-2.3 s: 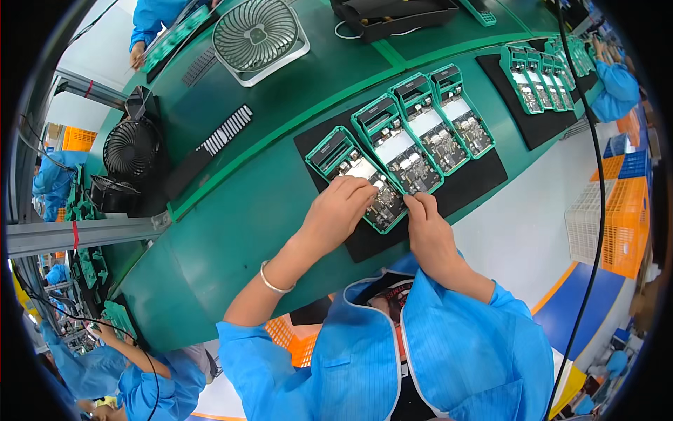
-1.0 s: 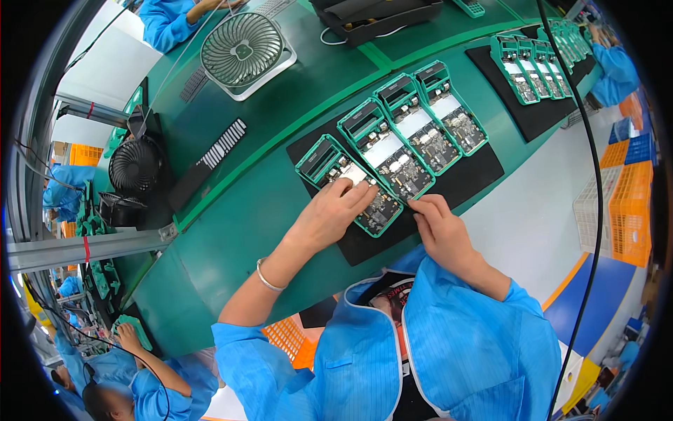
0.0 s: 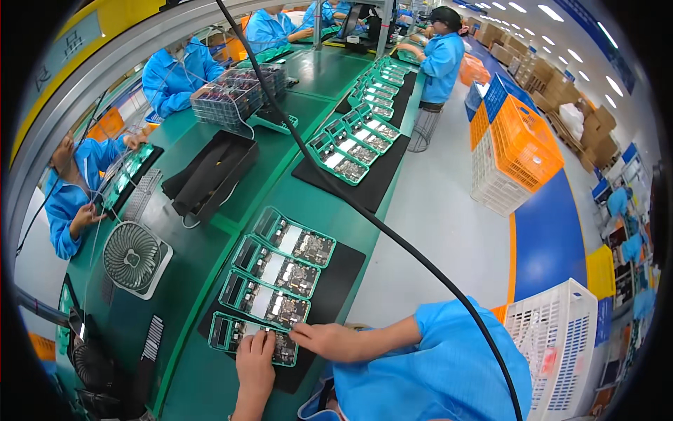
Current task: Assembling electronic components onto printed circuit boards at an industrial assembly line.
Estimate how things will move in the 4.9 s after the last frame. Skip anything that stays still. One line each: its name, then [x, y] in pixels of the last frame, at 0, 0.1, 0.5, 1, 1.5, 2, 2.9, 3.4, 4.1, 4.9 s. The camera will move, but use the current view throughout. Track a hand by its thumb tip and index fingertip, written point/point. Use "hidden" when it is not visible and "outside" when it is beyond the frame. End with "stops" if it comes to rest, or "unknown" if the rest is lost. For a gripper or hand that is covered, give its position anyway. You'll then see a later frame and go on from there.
left hand: [268, 352]/[271, 334] [266, 355]/[270, 336] [274, 315]/[280, 299] [272, 314]/[279, 295] [274, 315]/[282, 296] [272, 317]/[282, 298] [266, 315]/[282, 297] [269, 313]/[282, 297] [270, 313]/[283, 300] [279, 287]/[288, 270]
right hand: [312, 344]/[294, 335] [315, 339]/[297, 330] [326, 313]/[314, 303] [319, 311]/[306, 299] [324, 309]/[311, 299] [326, 297]/[319, 289] [327, 298]/[319, 288] [321, 310]/[308, 301] [321, 309]/[309, 301] [327, 278]/[315, 266]

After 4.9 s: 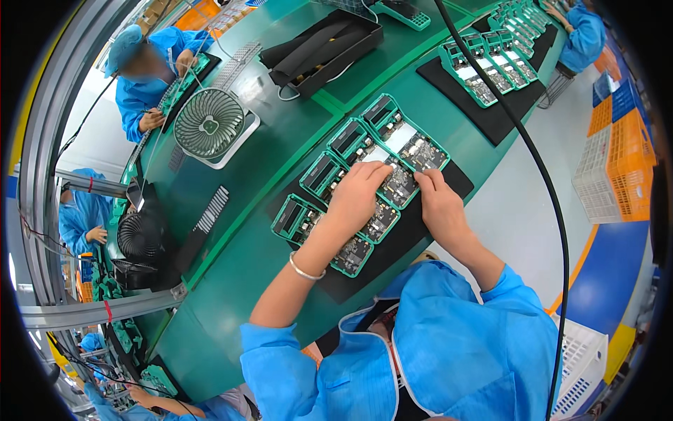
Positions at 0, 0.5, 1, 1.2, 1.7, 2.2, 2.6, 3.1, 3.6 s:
left hand: [373, 185]/[389, 169] [380, 178]/[396, 160] [378, 180]/[395, 163] [378, 180]/[394, 163] [378, 182]/[395, 166] [382, 178]/[396, 168] [382, 179]/[399, 164] [407, 150]/[421, 135] [405, 154]/[422, 139]
right hand: [427, 194]/[419, 176] [426, 198]/[417, 179] [426, 195]/[417, 177] [426, 196]/[419, 178] [431, 194]/[424, 180] [428, 196]/[420, 181] [450, 175]/[445, 163] [450, 168]/[442, 152] [451, 169]/[445, 156]

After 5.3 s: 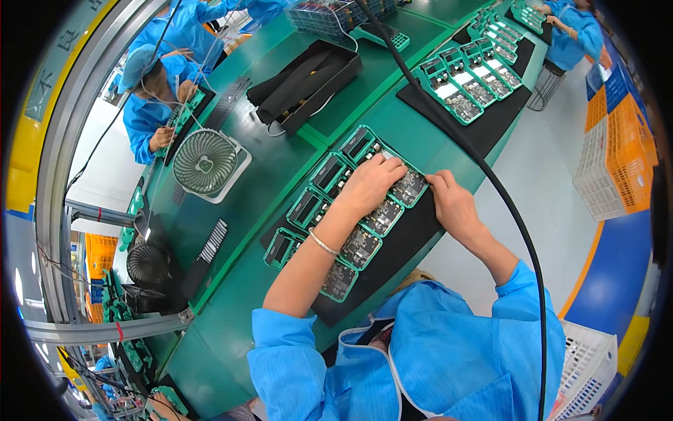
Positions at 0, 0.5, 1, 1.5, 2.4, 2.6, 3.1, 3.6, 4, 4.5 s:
black and silver tweezers: [423, 175] hidden hidden hidden [424, 141] [424, 142] [422, 144] [413, 136] [408, 156] [340, 281]
green housing with circuit board: [310, 264] [310, 264] [310, 264] [310, 264] [310, 264] [310, 264] [310, 264] [305, 263] [285, 247] [285, 247]
left hand: [389, 179]/[402, 170] [398, 178]/[405, 172] [414, 164]/[413, 161] [426, 179]/[418, 173] [423, 201]/[406, 171] [423, 201]/[407, 171] [422, 200]/[406, 171] [326, 282]/[284, 271] [250, 261]/[235, 251] [225, 276]/[200, 269]
right hand: [435, 188]/[431, 179] [439, 186]/[430, 177] [443, 163]/[433, 154] [444, 132]/[440, 118] [415, 148]/[417, 140] [415, 149]/[417, 142] [412, 151]/[416, 144] [416, 149]/[411, 149] [408, 165]/[398, 148] [339, 285]/[319, 277]

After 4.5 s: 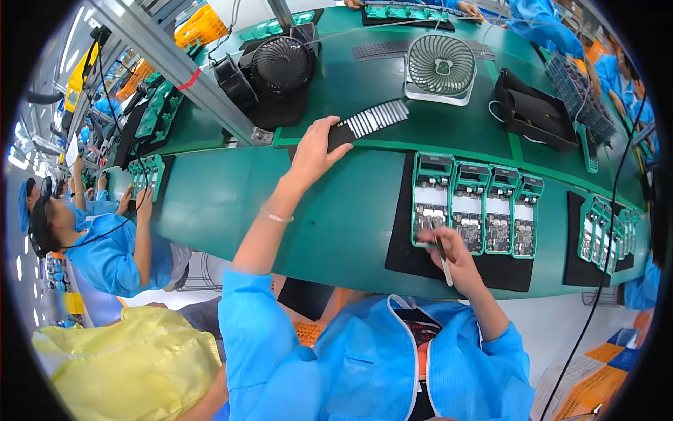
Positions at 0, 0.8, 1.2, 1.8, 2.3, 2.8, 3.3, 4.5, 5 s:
black backing strip with white adhesive pads: [349, 129] [414, 257] [413, 258] [422, 259] [421, 258] [420, 258] [408, 251] stops
black and silver tweezers: [442, 254] [451, 248] [443, 259] [473, 183] [471, 182] [468, 185] [449, 239] [452, 241] [458, 246]
left hand: [348, 147]/[337, 119] [404, 275]/[414, 263] [402, 276]/[414, 266] [420, 269]/[429, 251] [420, 245]/[428, 232] [409, 275]/[417, 263] [392, 265]/[403, 256] [396, 265]/[408, 259] [396, 264]/[409, 259]
right hand: [436, 255]/[432, 234] [437, 257]/[438, 250] [431, 265]/[432, 257] [460, 190]/[459, 188] [456, 191]/[455, 190] [455, 197]/[455, 192] [436, 249]/[435, 243] [438, 247]/[443, 233] [444, 246]/[447, 238]

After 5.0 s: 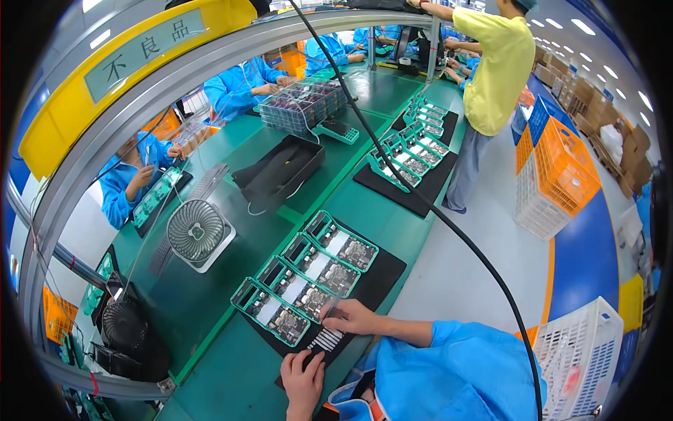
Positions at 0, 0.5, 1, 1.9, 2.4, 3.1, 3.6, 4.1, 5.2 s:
black backing strip with white adhesive pads: [314, 350] [314, 352] [315, 352] [311, 356] [320, 348] [322, 348] [323, 348] [322, 347] [331, 347]
black and silver tweezers: [332, 313] [329, 310] [326, 313] [326, 321] [332, 316] [334, 283] [314, 250] [316, 252] [333, 315]
left hand: [322, 366]/[321, 356] [322, 365]/[323, 356] [323, 365]/[321, 356] [322, 366]/[321, 359] [335, 367]/[327, 355] [335, 365]/[328, 352] [331, 367]/[319, 351] [331, 367]/[319, 352] [340, 362]/[328, 345]
right hand: [325, 325]/[320, 318] [324, 327]/[318, 320] [322, 329]/[317, 323] [324, 329]/[323, 327] [330, 331]/[327, 326] [331, 287]/[330, 288] [312, 262]/[313, 264] [313, 267]/[316, 268] [331, 330]/[327, 325]

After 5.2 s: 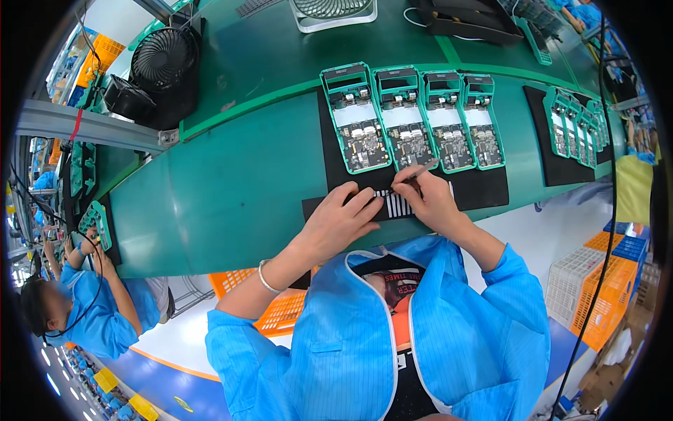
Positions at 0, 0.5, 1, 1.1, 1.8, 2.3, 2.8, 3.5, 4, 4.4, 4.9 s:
black and silver tweezers: [413, 177] [418, 180] [436, 168] [433, 165] [419, 207] [435, 198] [423, 212] [428, 200] [426, 201] [424, 211] [421, 214]
right hand: [397, 189]/[398, 180] [403, 187]/[404, 181] [418, 175]/[417, 170] [413, 178]/[412, 174] [396, 205]/[402, 197] [408, 198]/[415, 191] [398, 209]/[407, 200] [407, 197]/[410, 193] [405, 198]/[411, 194] [401, 207]/[407, 201] [400, 211]/[407, 204]

